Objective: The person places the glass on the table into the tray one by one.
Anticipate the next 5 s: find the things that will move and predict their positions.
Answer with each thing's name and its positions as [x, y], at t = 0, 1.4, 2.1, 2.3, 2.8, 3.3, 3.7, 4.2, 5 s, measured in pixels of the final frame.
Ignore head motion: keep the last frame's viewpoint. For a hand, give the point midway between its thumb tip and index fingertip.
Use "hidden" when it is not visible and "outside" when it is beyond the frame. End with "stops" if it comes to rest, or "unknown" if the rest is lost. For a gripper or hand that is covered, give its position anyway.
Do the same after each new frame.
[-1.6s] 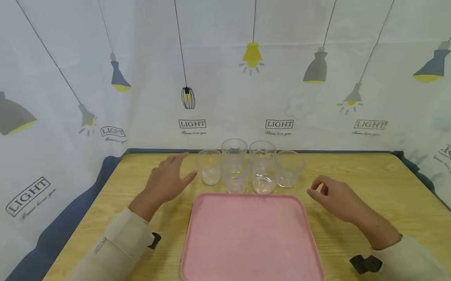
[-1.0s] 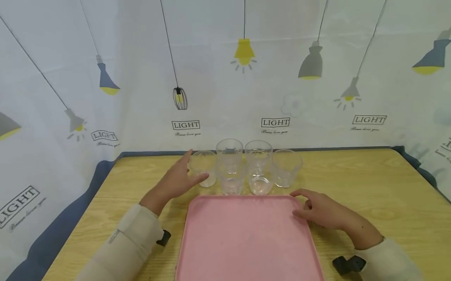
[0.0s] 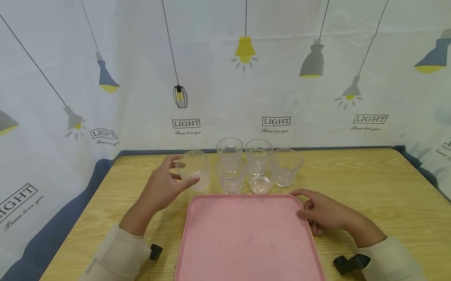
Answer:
clear glass: [195, 169] [205, 191] [206, 197] stops
left hand: [193, 164] [205, 183] [206, 189] [205, 189] [207, 182] [222, 169] [228, 165] stops

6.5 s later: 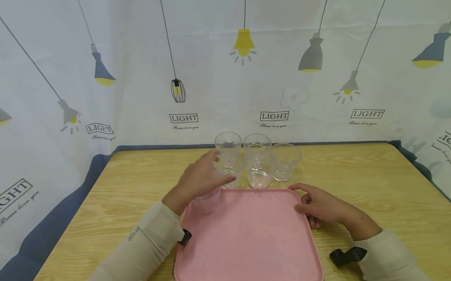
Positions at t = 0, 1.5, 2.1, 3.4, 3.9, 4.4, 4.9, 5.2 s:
clear glass: [228, 168] [228, 163] [233, 175] [209, 222] [205, 226] [202, 231] stops
left hand: [229, 162] [227, 156] [234, 170] [210, 213] [206, 220] [204, 222] [190, 197] [184, 186]

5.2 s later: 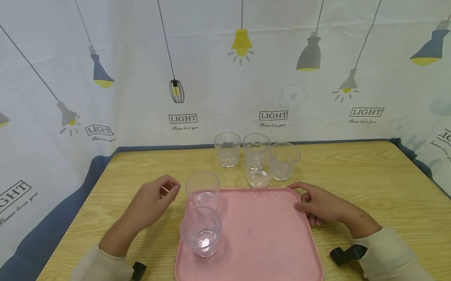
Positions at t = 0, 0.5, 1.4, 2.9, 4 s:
left hand: [183, 186] [192, 181] [201, 188] stops
right hand: [287, 193] [286, 193] [287, 194] [286, 151] [281, 154]

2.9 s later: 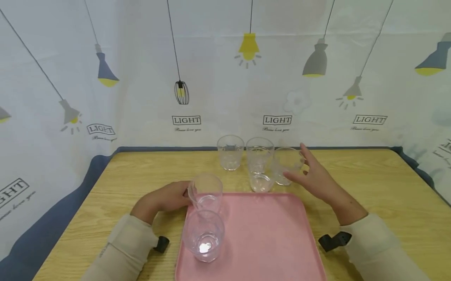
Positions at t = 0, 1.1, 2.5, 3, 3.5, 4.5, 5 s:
clear glass: [286, 166] [288, 167] [297, 169] [297, 171] [287, 185] [250, 197] [246, 197]
right hand: [290, 155] [285, 158] [295, 161] [293, 165] [282, 177] [246, 189] [243, 191]

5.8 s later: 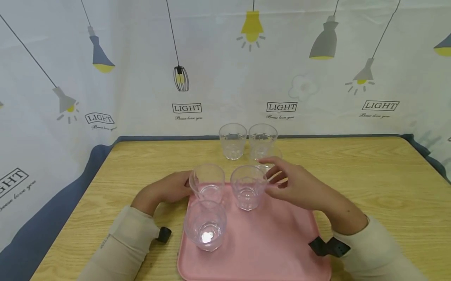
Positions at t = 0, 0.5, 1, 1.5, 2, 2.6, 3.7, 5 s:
clear glass: [266, 163] [266, 163] [269, 164] [278, 162] [280, 160] [284, 160] [275, 204] [250, 225]
right hand: [260, 173] [274, 159] [275, 165] [280, 166] [281, 165] [285, 167] [274, 199] [250, 224]

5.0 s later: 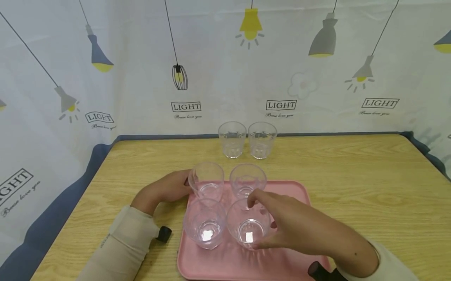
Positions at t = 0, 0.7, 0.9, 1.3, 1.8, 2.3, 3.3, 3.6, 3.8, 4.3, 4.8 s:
right hand: [248, 222] [248, 224] [249, 223] [256, 206] [271, 161] [272, 140] [263, 131] [262, 131] [262, 132] [263, 136] [264, 140]

